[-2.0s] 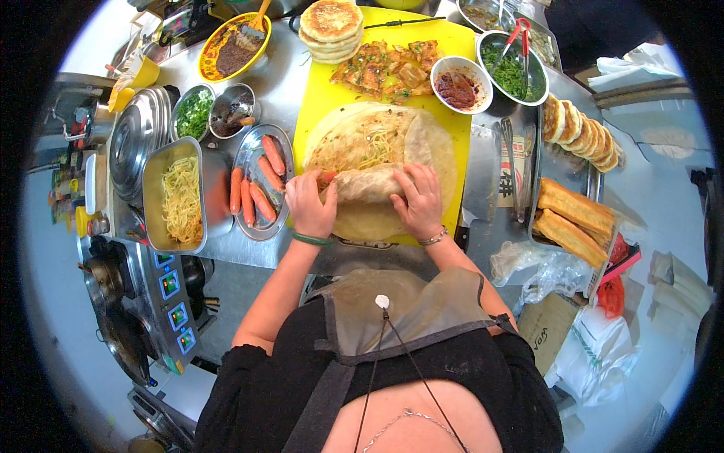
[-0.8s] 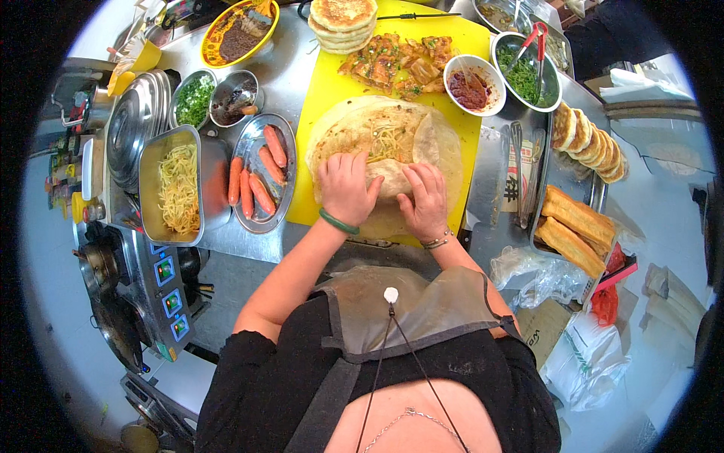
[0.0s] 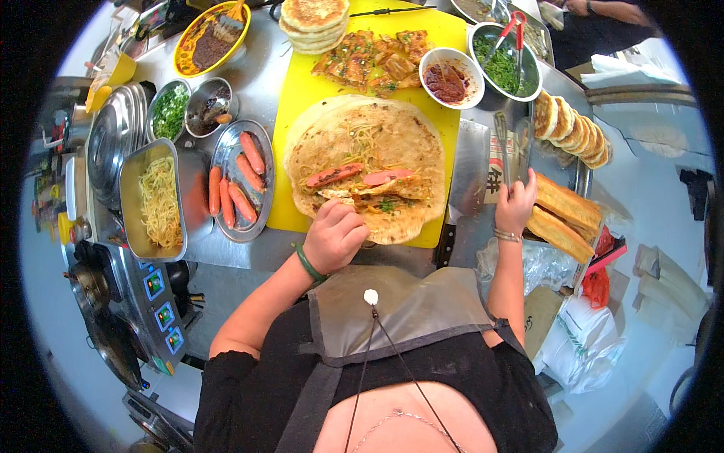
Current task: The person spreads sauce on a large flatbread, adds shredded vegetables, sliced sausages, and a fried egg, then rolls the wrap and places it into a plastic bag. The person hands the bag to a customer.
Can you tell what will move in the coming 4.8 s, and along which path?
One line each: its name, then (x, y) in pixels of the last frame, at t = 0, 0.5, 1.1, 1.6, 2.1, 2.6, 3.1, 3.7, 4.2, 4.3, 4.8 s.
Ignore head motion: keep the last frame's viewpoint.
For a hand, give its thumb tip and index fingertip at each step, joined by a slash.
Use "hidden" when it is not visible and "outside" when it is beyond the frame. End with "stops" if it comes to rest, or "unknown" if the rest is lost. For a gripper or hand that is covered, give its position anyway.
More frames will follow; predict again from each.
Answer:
filled flatbread wrap: (365, 172) (366, 179) (367, 181) (366, 172) (368, 156) (366, 150) (363, 149) (367, 163) (371, 161) (371, 158) (364, 157)
metal tongs: (512, 153) (412, 134) (398, 160) (456, 152) (496, 193) stops
left hand: (362, 235)/(364, 231) (363, 246)/(363, 242) (362, 245)/(361, 242) (362, 221)/(363, 218) (360, 190)/(358, 186) (347, 154)/(347, 148) (351, 149)/(346, 135) (373, 202)/(370, 172) (384, 204)/(393, 169) (385, 204)/(401, 171) (385, 202)/(404, 170)
right hand: (504, 185)/(511, 189) (445, 163)/(438, 140) (440, 174)/(424, 156) (477, 195)/(481, 165) (428, 202)/(432, 183) (397, 151)/(394, 139) (370, 162)/(366, 144) (379, 190)/(381, 172) (430, 190)/(444, 173) (435, 195)/(446, 186) (423, 173)/(427, 173)

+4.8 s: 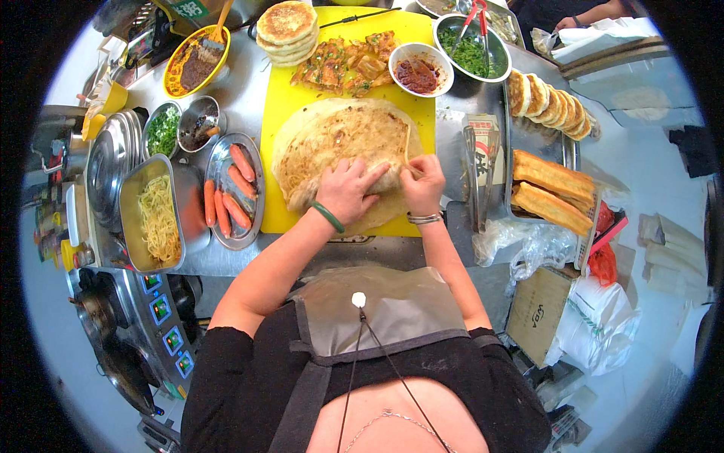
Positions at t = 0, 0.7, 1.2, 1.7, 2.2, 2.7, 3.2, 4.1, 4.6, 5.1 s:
left hand: (373, 198)/(387, 164) (355, 193)/(352, 168) (302, 192)/(299, 200) (334, 195)/(329, 193) (302, 186)/(289, 182) (321, 188)/(320, 177) (353, 201)/(340, 169) (357, 189)/(340, 167) (361, 194)/(353, 170) (355, 195)/(348, 171)
right hand: (406, 165)/(409, 165) (363, 186)/(357, 163) (362, 184)/(357, 168) (361, 184)/(356, 167) (361, 186)/(357, 170) (362, 187)/(357, 169) (361, 189)/(357, 169) (374, 185)/(360, 165) (378, 183)/(372, 152) (369, 190)/(367, 170)

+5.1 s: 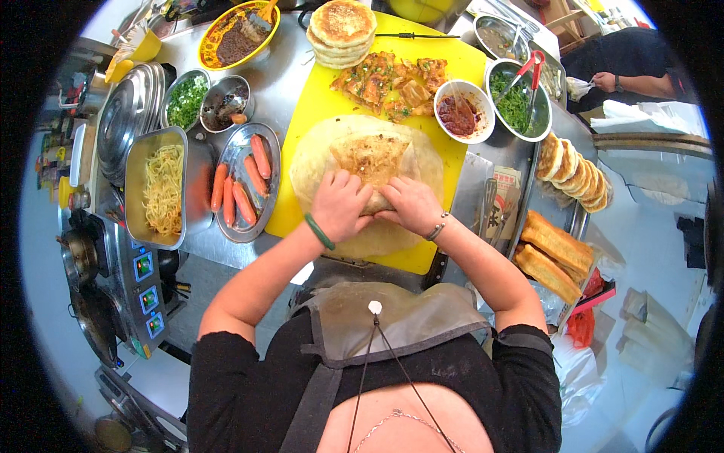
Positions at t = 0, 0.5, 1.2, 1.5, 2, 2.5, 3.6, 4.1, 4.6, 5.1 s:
filled flatbread wrap: (373, 180) (375, 178) (375, 179) (376, 179) (377, 175) (373, 202) (361, 189) (380, 188) stops
clear plastic bag: hidden hidden hidden hidden hidden hidden hidden hidden (612, 84) (594, 93)
left hand: (367, 217)/(366, 192) (374, 214)/(372, 192) (376, 215)/(377, 184) (376, 211)/(374, 183) (362, 201)/(370, 169) (340, 226)/(350, 200) (335, 206)/(347, 173) (469, 124)/(468, 116) (613, 84)/(599, 82) (592, 88)/(579, 80)
right hand: (381, 215)/(385, 195) (384, 204)/(392, 183) (383, 188)/(393, 178) (391, 191)/(398, 175) (396, 193)/(399, 173) (405, 227)/(399, 199) (383, 205)/(382, 176) (488, 287)/(500, 282) (538, 313)/(544, 307) (548, 300)/(554, 293)

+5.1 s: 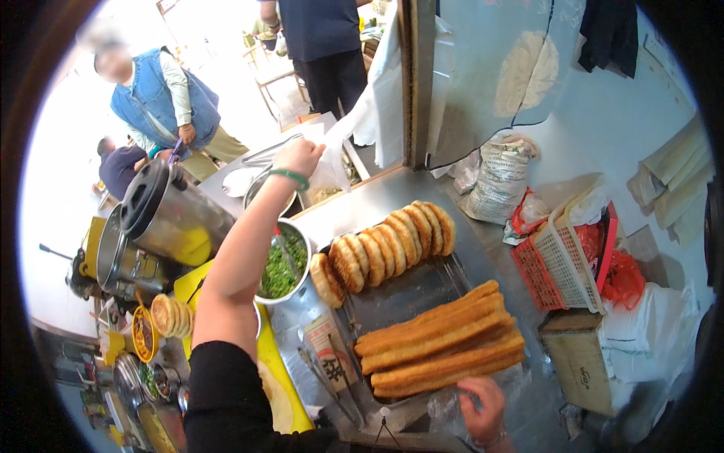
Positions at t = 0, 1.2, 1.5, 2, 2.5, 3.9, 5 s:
clear plastic bag: (337, 147) outside outside outside (248, 438) (241, 444) (269, 442)
left hand: (325, 149)/(314, 160) outside outside outside/(296, 448) (248, 439)/(257, 440) (259, 452)/outside outside/(253, 447)
right hand: (458, 398)/(462, 385) outside outside (384, 446)/(391, 451) (387, 411)/(388, 401) (250, 448)/(257, 445) (293, 434)/(283, 427)

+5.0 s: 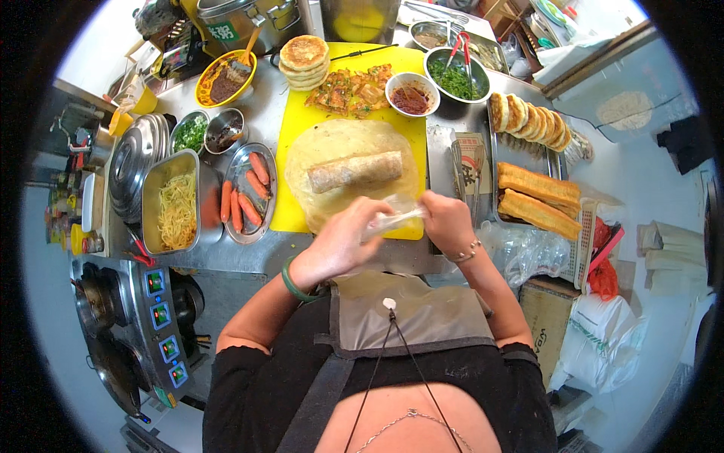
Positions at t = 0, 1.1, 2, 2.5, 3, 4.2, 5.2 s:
filled flatbread wrap: (355, 171) (357, 176) (401, 233) (402, 231) (385, 251) (405, 273) (411, 6)
clear plastic bag: (391, 220) (358, 175) (401, 232) (402, 231) (386, 241) (407, 261) outside
left hand: (376, 235)/(382, 218) (322, 174)/(311, 172) (369, 214)/(364, 219) (359, 221)/(360, 225) (386, 223)/(394, 225) (367, 245)/(367, 248) outside
right hand: (421, 217)/(411, 207) (383, 170)/(385, 163) (435, 225)/(439, 219) (462, 238)/(456, 252) (411, 243)/(397, 246) (475, 248)/(471, 254) outside

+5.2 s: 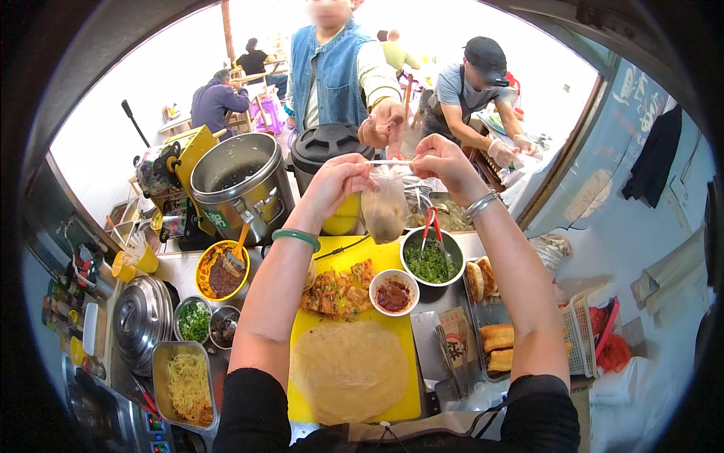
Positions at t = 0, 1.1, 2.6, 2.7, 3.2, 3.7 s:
large plain flatbread: (351, 371) (351, 371) (344, 344) stops
left hand: (360, 166)/(366, 170) (331, 432)/(336, 418) (323, 369)/(321, 355) (326, 384)/(323, 373) (350, 431)/(349, 430) (419, 452)/(422, 449)
right hand: (413, 161)/(416, 152) (424, 416)/(422, 405) (386, 367)/(382, 356) (399, 388)/(397, 379) (428, 438)/(432, 430) outside

